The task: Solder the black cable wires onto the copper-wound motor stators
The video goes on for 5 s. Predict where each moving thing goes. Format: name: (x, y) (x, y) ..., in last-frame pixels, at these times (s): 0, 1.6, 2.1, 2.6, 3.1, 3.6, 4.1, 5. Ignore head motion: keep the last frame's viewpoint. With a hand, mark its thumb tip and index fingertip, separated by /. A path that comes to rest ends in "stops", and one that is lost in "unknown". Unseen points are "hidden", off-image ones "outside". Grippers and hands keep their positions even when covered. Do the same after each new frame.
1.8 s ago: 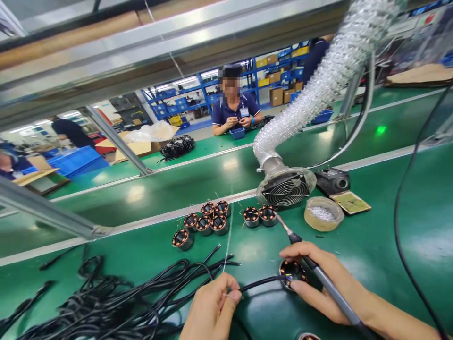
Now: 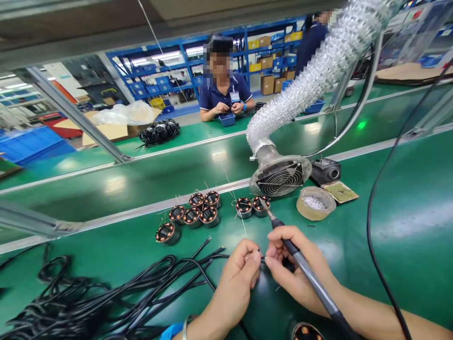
grey soldering iron: (306, 268) (328, 254) (316, 255) (308, 259) (303, 265) (296, 272) (305, 264) (309, 264)
copper-wound motor stator: hidden (288, 272) (290, 266) (288, 265) (285, 260) (286, 264) (287, 268) (283, 262)
black cable: (198, 279) (219, 326) (204, 283) (196, 284) (197, 285) (195, 285) stops
thin solder wire: (235, 198) hidden hidden (202, 189) (223, 187) (224, 186) (216, 186) (227, 190)
right hand: (269, 259)/(266, 242) (289, 241)/(289, 227) (286, 239)/(278, 231) (284, 251)/(273, 238) (276, 254)/(265, 248) (270, 256)/(260, 255) (275, 250)/(263, 246) (282, 247)/(268, 239)

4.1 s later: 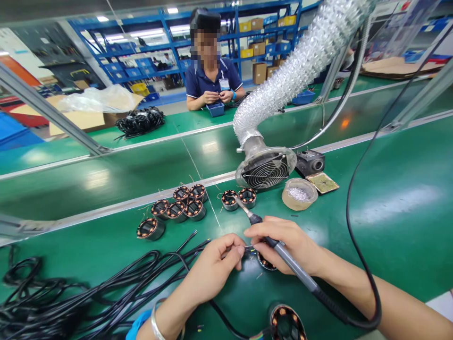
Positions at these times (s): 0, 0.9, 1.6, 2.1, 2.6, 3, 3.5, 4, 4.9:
grey soldering iron: (285, 254) (288, 253) (318, 245) (317, 251) (316, 252) (315, 254) (311, 284) (316, 276) (314, 278)
thin solder wire: (200, 179) (212, 183) (213, 188) stops
left hand: (247, 245)/(245, 261) (238, 245)/(237, 257) stops
right hand: (257, 242)/(245, 239) (264, 238)/(250, 232) (282, 244)/(273, 243) (283, 248)/(272, 246) (283, 249)/(272, 247) (283, 252)/(270, 249) (281, 270)/(263, 265) (283, 267)/(267, 262) (284, 268)/(267, 262)

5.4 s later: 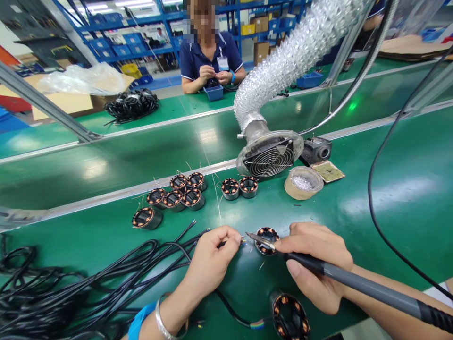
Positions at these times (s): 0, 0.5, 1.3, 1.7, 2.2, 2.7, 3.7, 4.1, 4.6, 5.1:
grey soldering iron: (331, 271) (333, 269) (286, 262) (338, 276) (326, 264) (325, 283) (333, 281) (335, 279) (279, 257) (285, 263)
thin solder wire: (213, 178) (212, 177) (212, 175) (209, 176) (210, 178) (210, 178) (211, 180) (211, 178) (210, 177) (199, 171)
left hand: (239, 236)/(238, 249) (239, 235)/(236, 249) (245, 241)/(243, 257) (238, 234)/(236, 247) (239, 236)/(237, 248) (239, 237)/(238, 249) (238, 235)/(237, 249) (239, 234)/(238, 247) (243, 238)/(243, 252) (248, 239)/(241, 253)
right hand: (293, 260)/(275, 253) (291, 252)/(275, 241) (258, 241)/(243, 243) (295, 257)/(276, 242) (289, 255)/(277, 247) (289, 267)/(273, 258) (295, 265)/(280, 253) (297, 259)/(283, 242) (253, 237)/(239, 241) (258, 243)/(242, 245)

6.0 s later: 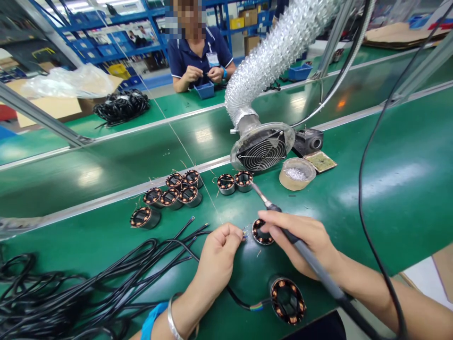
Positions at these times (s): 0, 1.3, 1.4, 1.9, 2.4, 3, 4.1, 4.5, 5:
grey soldering iron: (306, 252) (330, 258) (335, 256) (337, 252) (325, 251) (297, 254) (289, 250) (320, 251) (341, 247)
thin solder wire: (195, 166) (195, 168) (196, 168) (196, 168) (195, 167) (200, 166) (186, 156) (188, 156) (189, 160)
left hand: (242, 230)/(239, 243) (242, 234)/(240, 249) (242, 234)/(239, 249) (242, 232)/(240, 247) (242, 233)/(239, 248) (247, 238)/(243, 253) (247, 229)/(244, 242) (247, 232)/(243, 246) (246, 234)/(243, 247)
right hand: (274, 230)/(260, 218) (295, 254)/(278, 249) (298, 254)/(281, 247) (301, 245)/(287, 233) (289, 233)/(284, 215) (261, 237)/(252, 240) (262, 230)/(253, 228) (283, 233)/(268, 218) (301, 247)/(287, 242)

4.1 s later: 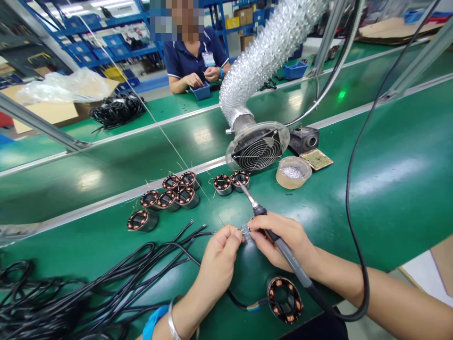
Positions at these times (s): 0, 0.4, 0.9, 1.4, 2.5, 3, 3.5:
grey soldering iron: (285, 249) (314, 250) (335, 245) (334, 271) (343, 212) (276, 243) (280, 238)
thin solder wire: (180, 158) (182, 158) (184, 161) (185, 163) (188, 164) (177, 160) (195, 157)
right hand: (259, 230)/(249, 228) (279, 232)/(262, 217) (296, 246)/(282, 241) (297, 265)/(279, 260) (314, 194)/(312, 182) (256, 233)/(244, 235) (254, 233)/(245, 230)

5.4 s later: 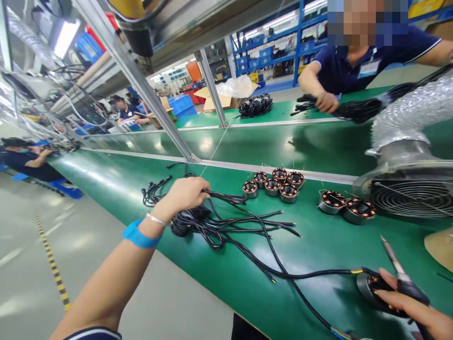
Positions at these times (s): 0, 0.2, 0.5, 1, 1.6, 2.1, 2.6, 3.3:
grey soldering iron: hidden hidden hidden hidden (330, 145) (342, 142) (385, 182) outside
copper-wound motor stator: outside outside hidden hidden hidden (326, 159) (330, 153) (330, 153)
black cable: (198, 210) (198, 222) (202, 230) (191, 162) (256, 103) (271, 104) (359, 132) (357, 140)
black cable: (209, 231) (209, 231) (209, 238) (194, 169) (259, 105) (275, 106) (358, 135) (362, 143)
left hand: (206, 195)/(207, 195) (188, 210)/(193, 208) (187, 224)/(195, 223) (171, 158)/(181, 149) (243, 112)/(239, 112) (261, 114)/(256, 116) (364, 121)/(359, 114) (358, 197)/(335, 198)

